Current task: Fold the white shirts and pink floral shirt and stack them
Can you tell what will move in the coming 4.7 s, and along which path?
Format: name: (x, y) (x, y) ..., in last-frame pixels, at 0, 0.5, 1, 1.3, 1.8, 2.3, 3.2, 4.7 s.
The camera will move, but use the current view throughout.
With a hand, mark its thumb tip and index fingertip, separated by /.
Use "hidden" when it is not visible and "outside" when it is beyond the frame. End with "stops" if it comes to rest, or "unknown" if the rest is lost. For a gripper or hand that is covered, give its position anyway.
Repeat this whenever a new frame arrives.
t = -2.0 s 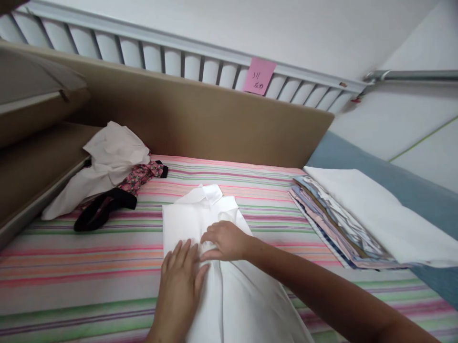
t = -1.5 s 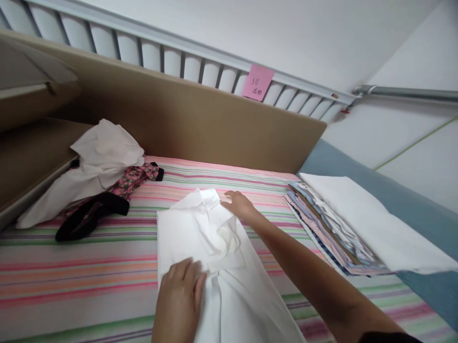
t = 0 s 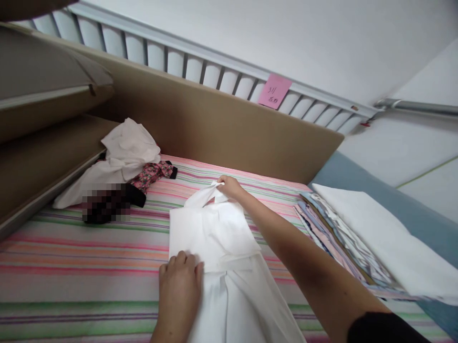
white shirt with ties: (225, 272) (225, 272) (224, 267) (224, 271) (222, 273) (218, 270) (231, 312) outside
left hand: (196, 261)/(195, 266) (196, 263)/(196, 266) (195, 263)/(197, 266) (196, 263)/(195, 266) (171, 232)/(170, 228) (174, 210)/(170, 214) (198, 259)/(196, 235) unknown
right hand: (218, 186)/(216, 184) (233, 206)/(227, 207) (211, 184)/(208, 187) (223, 224)/(224, 228) (243, 206)/(243, 212) (238, 208)/(240, 212) (238, 244)/(232, 228) outside

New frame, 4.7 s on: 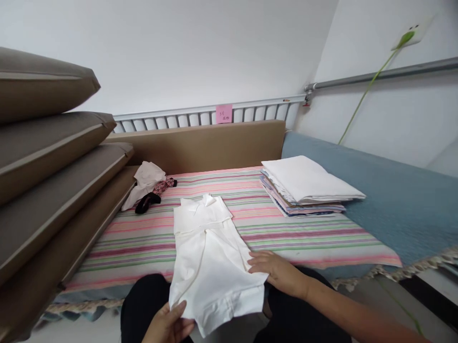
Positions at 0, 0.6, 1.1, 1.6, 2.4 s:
white shirt with ties: (211, 259) (204, 219) (205, 218) (202, 217) (201, 210)
left hand: (190, 298)/(186, 299) (179, 206)/(180, 204) (191, 239)/(191, 226) (185, 240)/(196, 228) (174, 199)/(179, 195)
right hand: (258, 273)/(247, 272) (216, 198)/(217, 200) (221, 200)/(222, 200) (226, 232)/(211, 226) (220, 198)/(216, 198)

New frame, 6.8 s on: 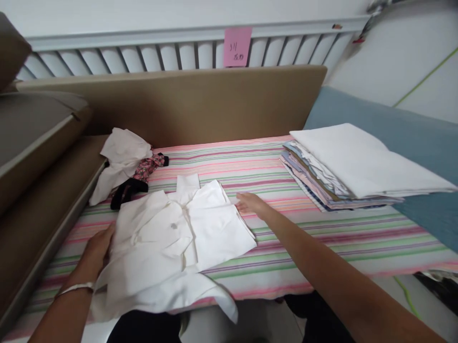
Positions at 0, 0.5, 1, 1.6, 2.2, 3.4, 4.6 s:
left hand: (118, 224)/(120, 230) (124, 263)/(120, 263) (116, 266)/(107, 262) (186, 196)/(177, 193) (192, 213)/(202, 209) (155, 199)/(154, 200) (197, 211)/(201, 205)
right hand: (237, 193)/(235, 199) (236, 239)/(237, 229) (254, 238)/(256, 241) (219, 201)/(217, 203) (225, 192)/(223, 196) (221, 187)/(219, 184) (225, 187)/(218, 180)

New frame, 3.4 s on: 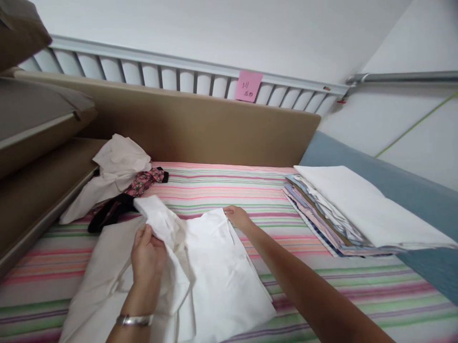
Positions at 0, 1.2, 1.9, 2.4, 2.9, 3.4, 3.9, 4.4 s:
white shirt with ties: (179, 278) (172, 273) (173, 276) (171, 275) (171, 281) (165, 288) (174, 285) (174, 288)
left hand: (152, 224)/(150, 225) (198, 243)/(202, 234) (198, 241)/(203, 239) (198, 244)/(204, 242) (203, 255)/(210, 248) (128, 236)/(118, 227) (131, 240)/(122, 230) (105, 264)/(106, 248)
right hand: (226, 214)/(222, 210) (229, 215)/(222, 206) (226, 213)/(220, 210) (233, 212)/(226, 209) (206, 232)/(206, 218) (143, 232)/(149, 218) (211, 219)/(211, 216) (225, 231)/(224, 229)

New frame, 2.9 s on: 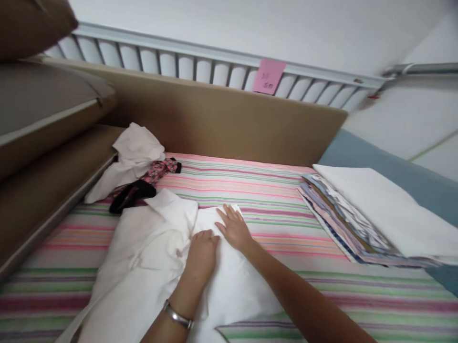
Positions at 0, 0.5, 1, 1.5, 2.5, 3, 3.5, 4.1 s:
white shirt with ties: (182, 267) (177, 273) (186, 270) (187, 273) (197, 301) (188, 323) (192, 300) (189, 289)
left hand: (214, 245)/(221, 239) (144, 221)/(135, 213) (146, 225)/(137, 215) (124, 245)/(124, 230) outside/(83, 322) (65, 315)/(76, 310) (74, 299)/(68, 311) (76, 288)/(75, 294)
right hand: (216, 224)/(216, 211) (158, 218)/(164, 206) (223, 212)/(223, 209) (237, 224)/(236, 223) outside unknown

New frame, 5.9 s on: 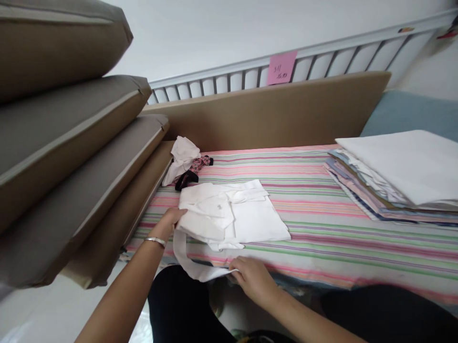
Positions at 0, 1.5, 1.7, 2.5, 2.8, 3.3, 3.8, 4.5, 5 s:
white shirt with ties: (228, 215) (222, 216) (221, 215) (217, 213) (220, 213) (222, 213) (246, 207) (249, 213) (246, 211)
right hand: (236, 270)/(230, 271) (271, 250)/(264, 234) (278, 254)/(271, 242) (263, 206)/(255, 205) (248, 221)/(241, 214) (246, 219)/(242, 213) unknown

